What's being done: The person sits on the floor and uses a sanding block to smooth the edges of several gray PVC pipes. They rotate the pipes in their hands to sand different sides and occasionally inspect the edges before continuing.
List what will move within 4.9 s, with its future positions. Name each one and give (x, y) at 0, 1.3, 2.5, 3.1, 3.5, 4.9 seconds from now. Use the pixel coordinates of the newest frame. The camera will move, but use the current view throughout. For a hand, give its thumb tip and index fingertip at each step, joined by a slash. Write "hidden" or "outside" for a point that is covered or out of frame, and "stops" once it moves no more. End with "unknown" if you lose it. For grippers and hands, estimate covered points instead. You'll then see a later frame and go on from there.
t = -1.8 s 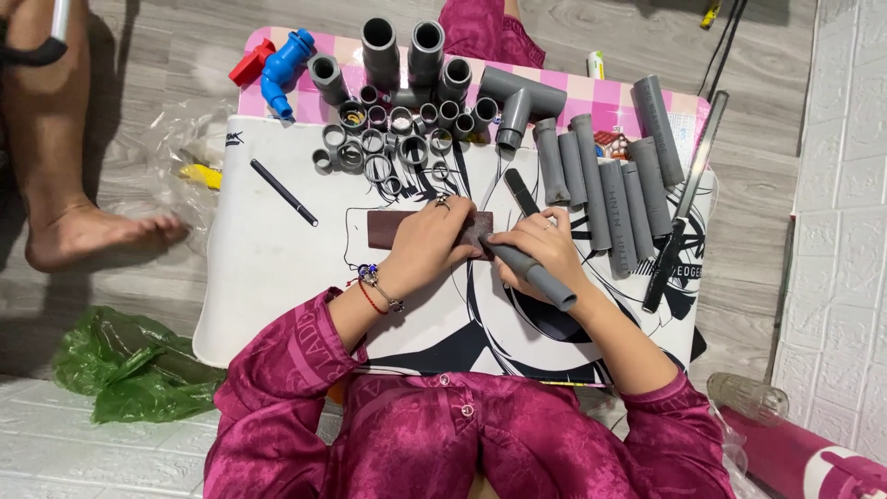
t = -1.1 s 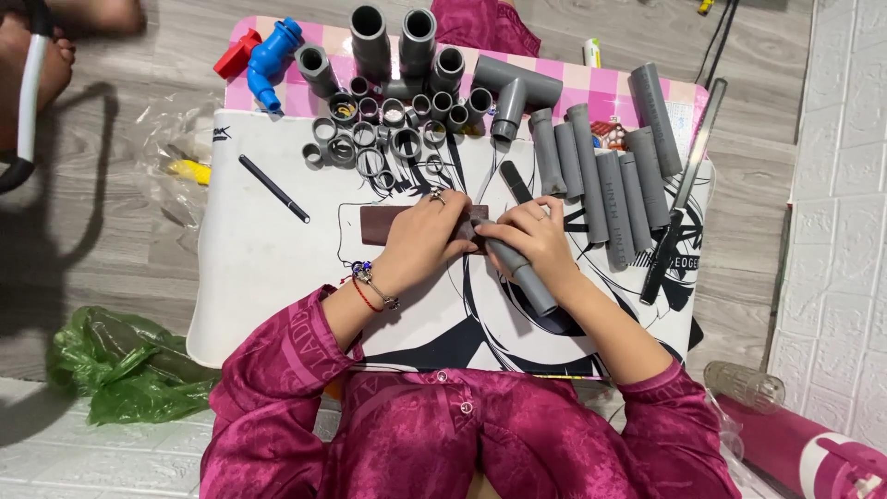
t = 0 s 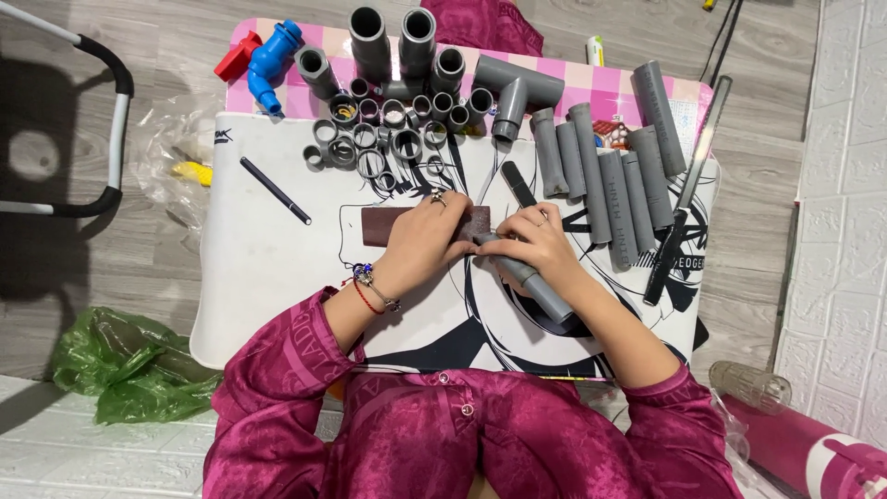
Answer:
gray PVC pipe with angled tip: (527, 279) (563, 234) (560, 252) (562, 245) (562, 245) (548, 237)
left hand: (472, 248)/(467, 210) (505, 274)/(501, 252) (477, 224)/(494, 210) (447, 205)/(477, 195) (442, 207)/(476, 192) (161, 80)/(24, 93)
right hand: (488, 246)/(484, 250) (534, 243)/(513, 243) (526, 245)/(523, 218) (526, 237)/(520, 212) (523, 235)/(518, 211) (514, 233)/(509, 206)

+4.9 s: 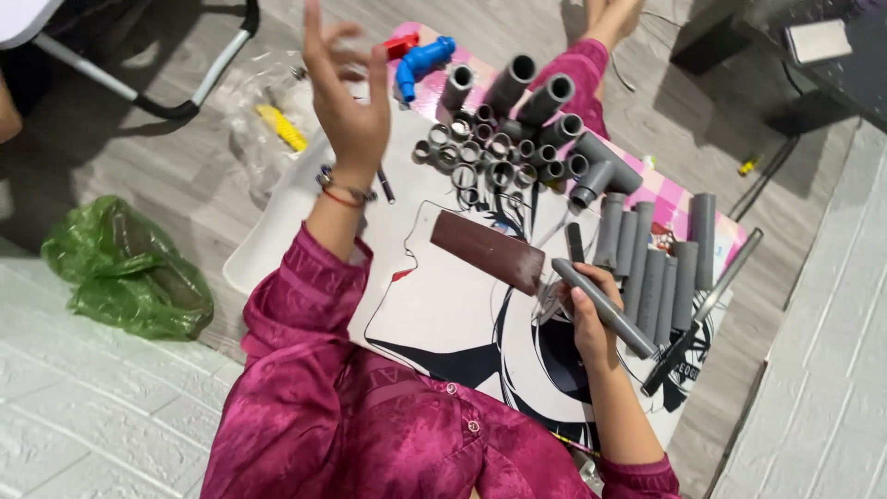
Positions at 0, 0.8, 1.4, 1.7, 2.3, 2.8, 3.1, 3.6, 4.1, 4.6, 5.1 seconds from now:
gray PVC pipe with angled tip: (604, 308) (613, 304) (605, 296) (597, 298) (599, 298) (604, 301) (602, 300) (436, 306) (580, 311) (587, 287) (559, 266)
flat black sanding file: (577, 249) (577, 249) (577, 249) (577, 249) (577, 249) (577, 249) (577, 249) (577, 249) (577, 249) (619, 289) (596, 282)
left hand: (385, 48)/(309, 12) (282, 42)/(253, 62) (275, 40)/(254, 58) (279, 30)/(266, 23) (260, 23)/(254, 11) (267, 28)/(239, 32) (264, 18)/(261, 14) outside (588, 22)/outside (578, 325)/(610, 284) (554, 258)/(561, 264)
right hand: (575, 292)/(578, 268) (586, 286)/(591, 261) (575, 278)/(581, 252) (570, 281)/(575, 256) (570, 281)/(575, 256) (573, 282)/(577, 258) (583, 290)/(590, 270) (404, 315)/(428, 275) (575, 319)/(583, 287) (611, 293)/(645, 270) (601, 295)/(614, 291)

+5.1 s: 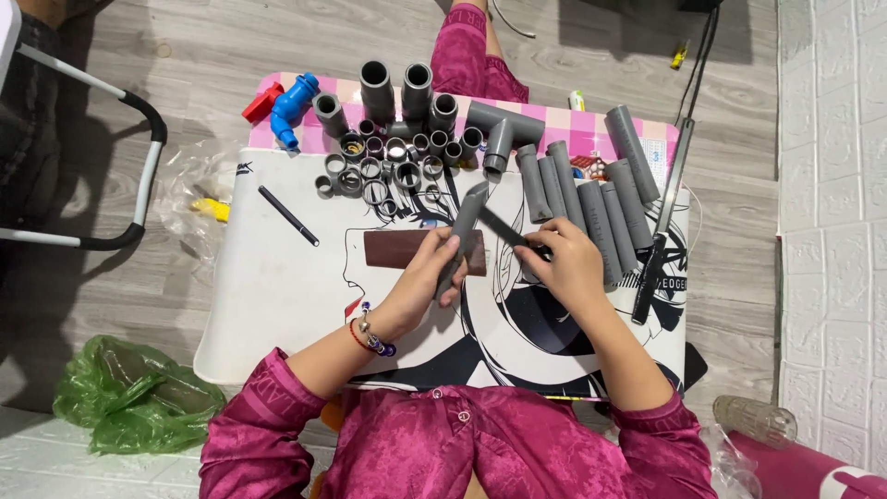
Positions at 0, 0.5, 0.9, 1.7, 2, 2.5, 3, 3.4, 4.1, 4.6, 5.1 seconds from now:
gray PVC pipe with angled tip: (460, 241) (468, 253) (469, 252) (463, 252) (473, 269) (487, 281) (485, 279) (480, 274) (480, 276) (482, 277) (478, 259)
flat black sanding file: (516, 238) (538, 231) (523, 240) (542, 229) (548, 234) (563, 231) (540, 244) (538, 240) (540, 234) (534, 244) (555, 225)
left hand: (449, 236)/(464, 238) (450, 244)/(473, 246) (459, 246)/(475, 254) (452, 245)/(467, 255) (462, 257)/(479, 275) (475, 271)/(489, 294) (470, 268)/(482, 293) (466, 265)/(479, 290) (467, 264)/(477, 291) (468, 268)/(481, 294) (467, 265)/(478, 258)
right hand: (520, 249)/(529, 241) (541, 243)/(533, 231) (534, 238)/(518, 225) (553, 235)/(542, 212) (547, 235)/(547, 218) (564, 226)/(548, 231) (540, 239)/(528, 244) (537, 239)/(521, 244) (539, 228)/(528, 231) (530, 240)/(524, 236) (557, 235)/(552, 214)

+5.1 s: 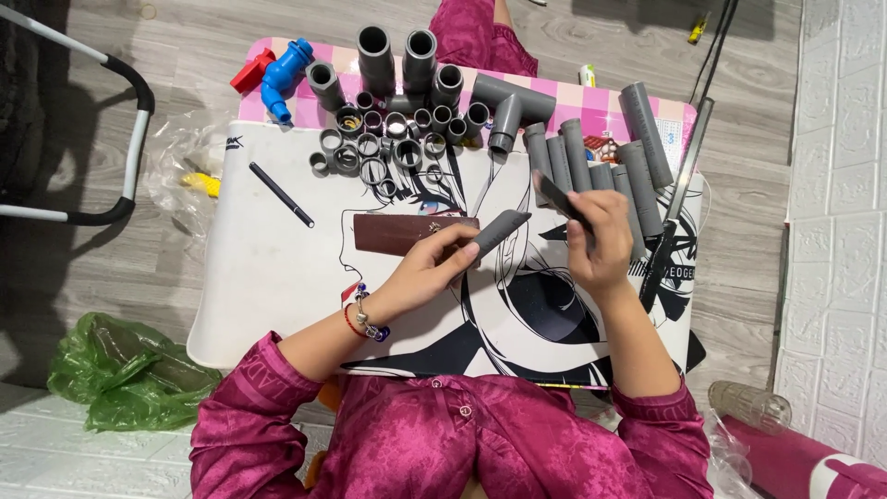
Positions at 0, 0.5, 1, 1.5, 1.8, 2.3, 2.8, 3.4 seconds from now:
gray PVC pipe with angled tip: (485, 241) (456, 225) (473, 236) (455, 224) (452, 224) (475, 241) (451, 234) (458, 234)
flat black sanding file: (565, 207) (534, 214) (522, 217) (532, 220) (529, 222) (517, 225) (522, 229) (519, 217)
left hand: (474, 248)/(484, 241) (461, 238)/(449, 217) (472, 252)/(464, 233) (458, 238)/(448, 225) (456, 235)/(446, 221) (470, 254)/(464, 240) (457, 244)/(448, 229) (458, 252)/(448, 236)
right hand: (570, 218)/(566, 195) (543, 226)/(538, 206) (530, 227)/(524, 208) (532, 227)/(531, 208) (527, 228)/(524, 216) (518, 231)/(515, 219) (525, 238)/(518, 221) (528, 230)/(522, 214)

